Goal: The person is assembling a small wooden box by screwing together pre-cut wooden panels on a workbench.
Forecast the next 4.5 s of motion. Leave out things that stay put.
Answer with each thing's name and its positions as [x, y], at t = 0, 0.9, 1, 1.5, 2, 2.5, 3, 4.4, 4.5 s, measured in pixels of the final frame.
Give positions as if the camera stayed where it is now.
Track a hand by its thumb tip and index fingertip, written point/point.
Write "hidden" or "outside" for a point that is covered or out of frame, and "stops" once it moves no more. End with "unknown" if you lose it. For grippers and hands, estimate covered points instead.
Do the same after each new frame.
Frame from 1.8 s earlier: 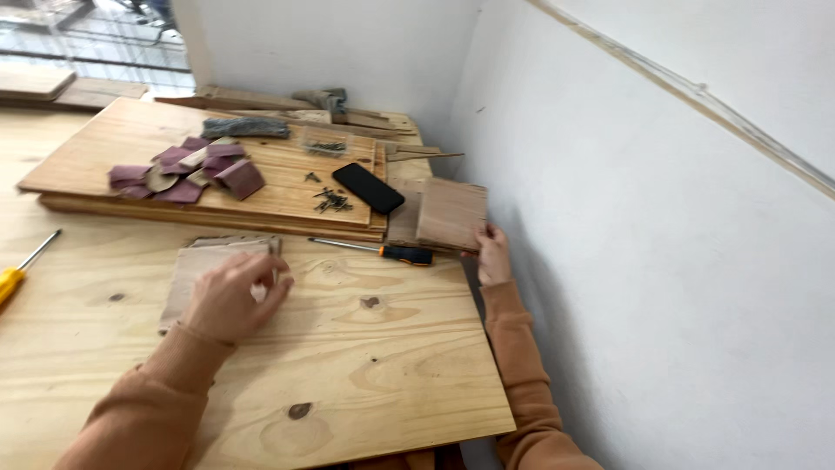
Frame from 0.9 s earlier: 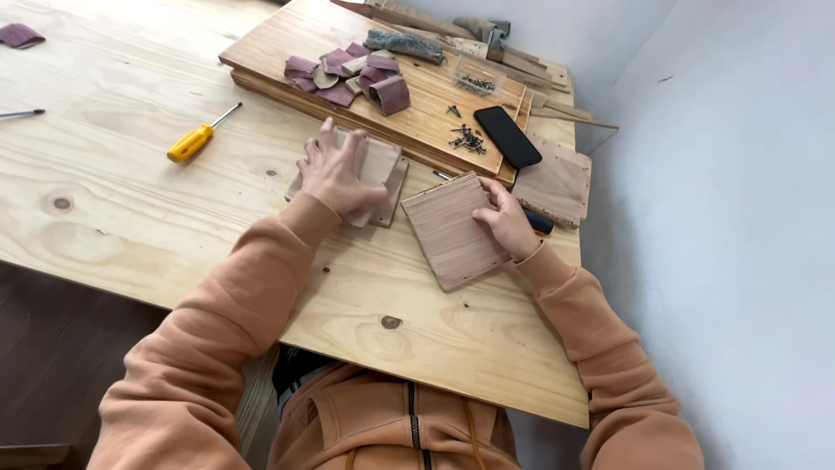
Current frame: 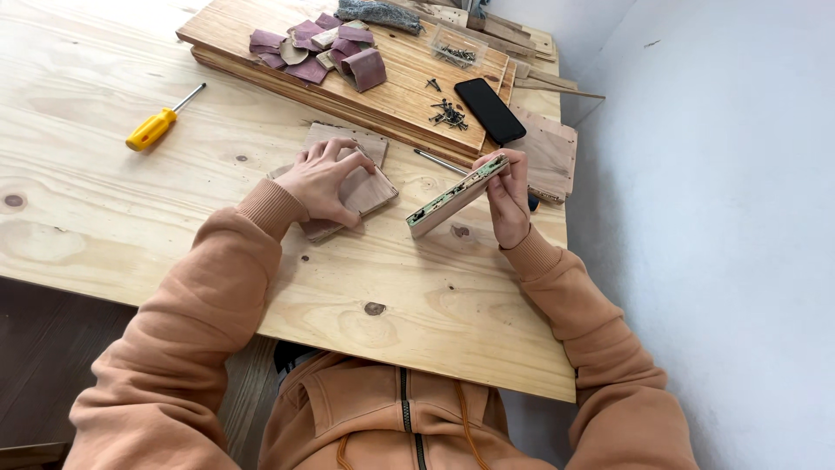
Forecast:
square plywood panel with green-marked edge: [457, 197] [475, 219] [475, 196] [365, 125] [344, 130] [346, 134] [345, 134] [402, 146] [441, 161]
square plywood panel with drilled holes: [339, 193] [351, 225] [367, 249] [366, 259] stops
small dark screw: hidden hidden hidden hidden hidden [450, 114] [416, 249] [416, 260] [416, 260]
left hand: [356, 227]/[371, 172] [375, 272]/[393, 202] [377, 304]/[410, 234] [351, 139]/[341, 109] [332, 132]/[310, 103] [335, 133]/[314, 99] [332, 133]/[314, 102] [393, 154]/[369, 136] [437, 177]/[411, 155]
right hand: [498, 176]/[492, 160] [497, 163]/[490, 168] [507, 147]/[501, 160] [420, 95]/[412, 81] [449, 113]/[448, 112] [451, 121]/[450, 120] [426, 237]/[417, 240] [402, 225]/[458, 134] [395, 227]/[471, 130]

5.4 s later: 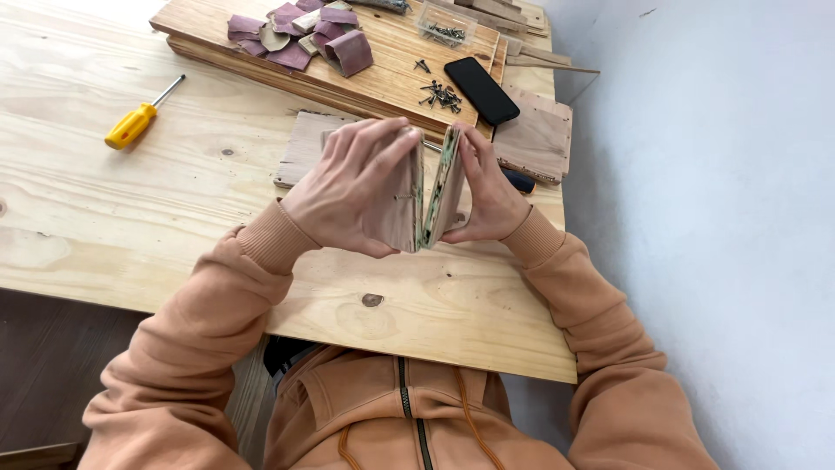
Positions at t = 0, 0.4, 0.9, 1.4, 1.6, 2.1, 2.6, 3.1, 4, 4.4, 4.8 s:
square plywood panel with green-marked edge: [444, 185] [443, 193] [436, 164] [421, 148] [418, 140] [403, 117] [419, 126] [365, 186] [351, 198] [346, 197] [340, 190]
square plywood panel with drilled holes: [389, 191] [382, 209] [374, 211] [384, 212] [383, 208] [437, 158] [478, 200] [438, 200] [431, 188] [433, 186] [429, 177]
black and orange screwdriver: [498, 172] [498, 172] [498, 172] [498, 172] [498, 172] [498, 172] [498, 172] [498, 172] [498, 172] [498, 172] [474, 164]
small dark screw: [403, 197] [403, 235] hidden hidden hidden [462, 163] [496, 204] [445, 228] [432, 238] stops
left hand: [396, 257]/[411, 131] [404, 267]/[423, 183] [413, 237]/[438, 207] [408, 219]/[435, 181] [407, 223]/[423, 187] [435, 179]/[422, 138] [459, 245]/[457, 189] [412, 192]/[379, 147] [413, 223]/[381, 189] [432, 242]/[427, 191] [432, 225]/[440, 185]
right hand: [429, 242]/[458, 128] [424, 249]/[430, 154] [432, 222]/[422, 168] [434, 189]/[424, 158] [445, 181]/[433, 151] [494, 150]/[443, 133] [496, 125]/[483, 133] [432, 169]/[437, 185] [444, 211]/[426, 197] [435, 204]/[426, 186] [483, 173]/[499, 143]

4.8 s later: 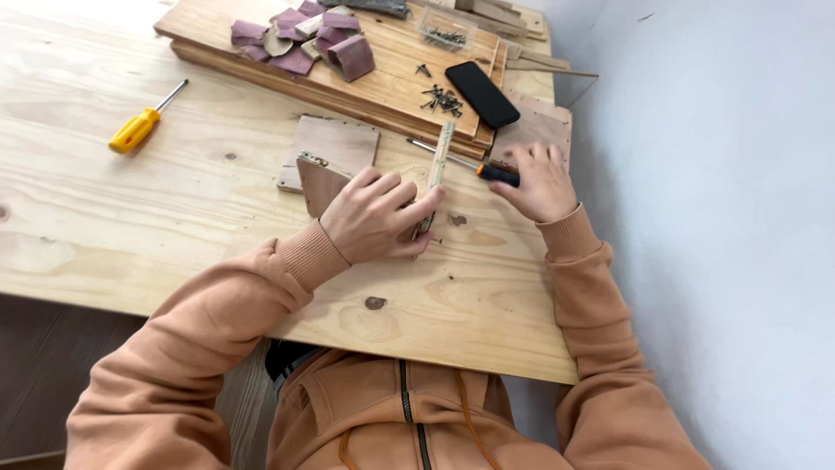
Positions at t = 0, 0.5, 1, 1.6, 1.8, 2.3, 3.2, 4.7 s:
square plywood panel with green-marked edge: [346, 196] [305, 200] [292, 185] stops
square plywood panel with drilled holes: [434, 183] [393, 175] [376, 165] stops
black and orange screwdriver: [480, 170] [481, 181] [500, 228] stops
small dark screw: [436, 240] [408, 225] [397, 209] stops
left hand: [437, 230]/[445, 191] [406, 212]/[401, 189] [400, 204]/[383, 177] [398, 193]/[390, 177] stops
right hand: [485, 178]/[501, 148] [504, 197]/[505, 181] [526, 230]/[522, 219] [528, 231]/[523, 222] [528, 232]/[523, 223] [529, 231]/[522, 222] [528, 227]/[518, 222] [534, 226]/[526, 223]

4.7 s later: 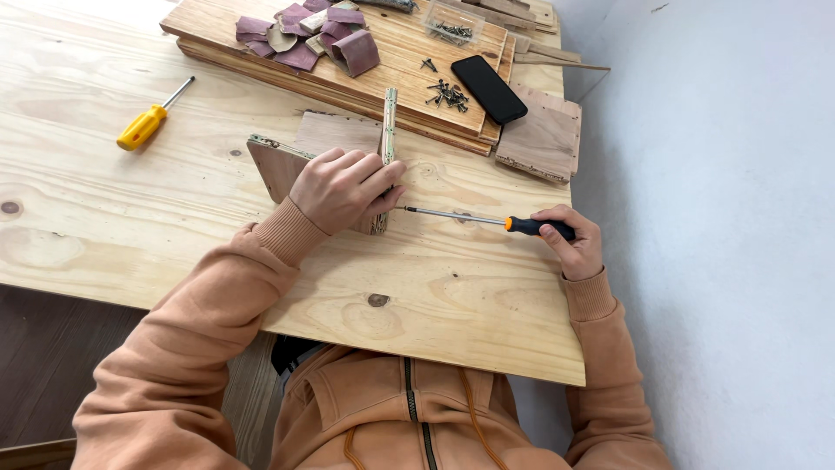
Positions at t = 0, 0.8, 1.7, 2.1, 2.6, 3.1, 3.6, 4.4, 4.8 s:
black and orange screwdriver: [509, 223] [508, 223] [505, 225] [503, 221] [503, 217] [503, 219] [502, 220] [501, 218] [503, 206]
left hand: [402, 185]/[396, 171] [401, 184]/[395, 171] [399, 184]/[395, 172] [366, 198]/[403, 161] [365, 200]/[402, 162] [368, 200]/[402, 161] [382, 200]/[404, 161] stops
right hand: [542, 221]/[535, 218] [542, 221]/[534, 218] [541, 219]/[530, 218] [546, 221]/[542, 212] [543, 225]/[547, 201] [546, 224]/[556, 202] [544, 227]/[558, 199] [550, 214]/[554, 195] [544, 208]/[554, 184]

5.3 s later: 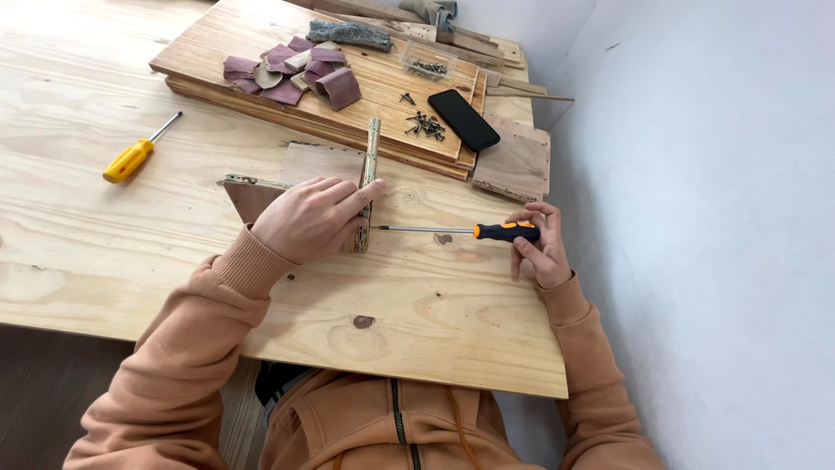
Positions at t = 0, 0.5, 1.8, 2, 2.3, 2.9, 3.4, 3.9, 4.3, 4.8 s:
right hand: [517, 236]/[528, 205] [518, 234]/[523, 214] [516, 236]/[517, 224] [522, 231]/[513, 239] [516, 232]/[514, 236] [512, 237]/[513, 228] [518, 232]/[512, 247] [514, 234]/[510, 232] [517, 232]/[509, 242] [513, 238]/[515, 224]

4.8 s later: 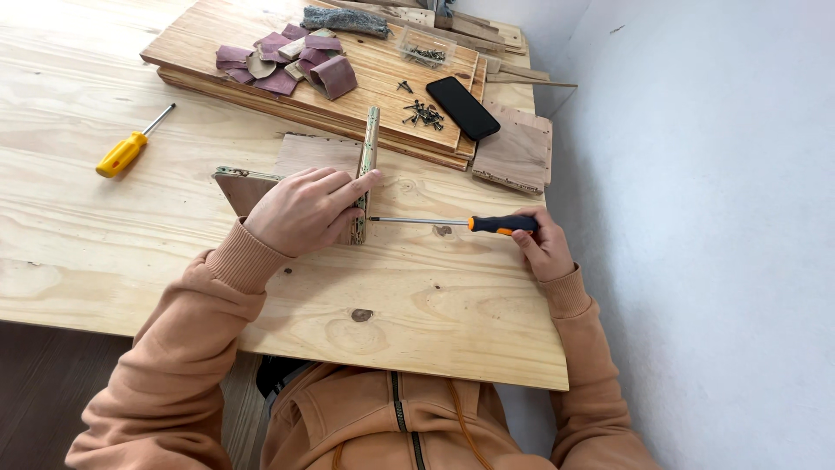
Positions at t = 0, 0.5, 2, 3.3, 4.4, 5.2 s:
right hand: [516, 228]/[517, 214] [515, 226]/[507, 224] [517, 233]/[520, 213] [510, 232]/[511, 219] [515, 228]/[503, 230] [505, 234]/[501, 222]

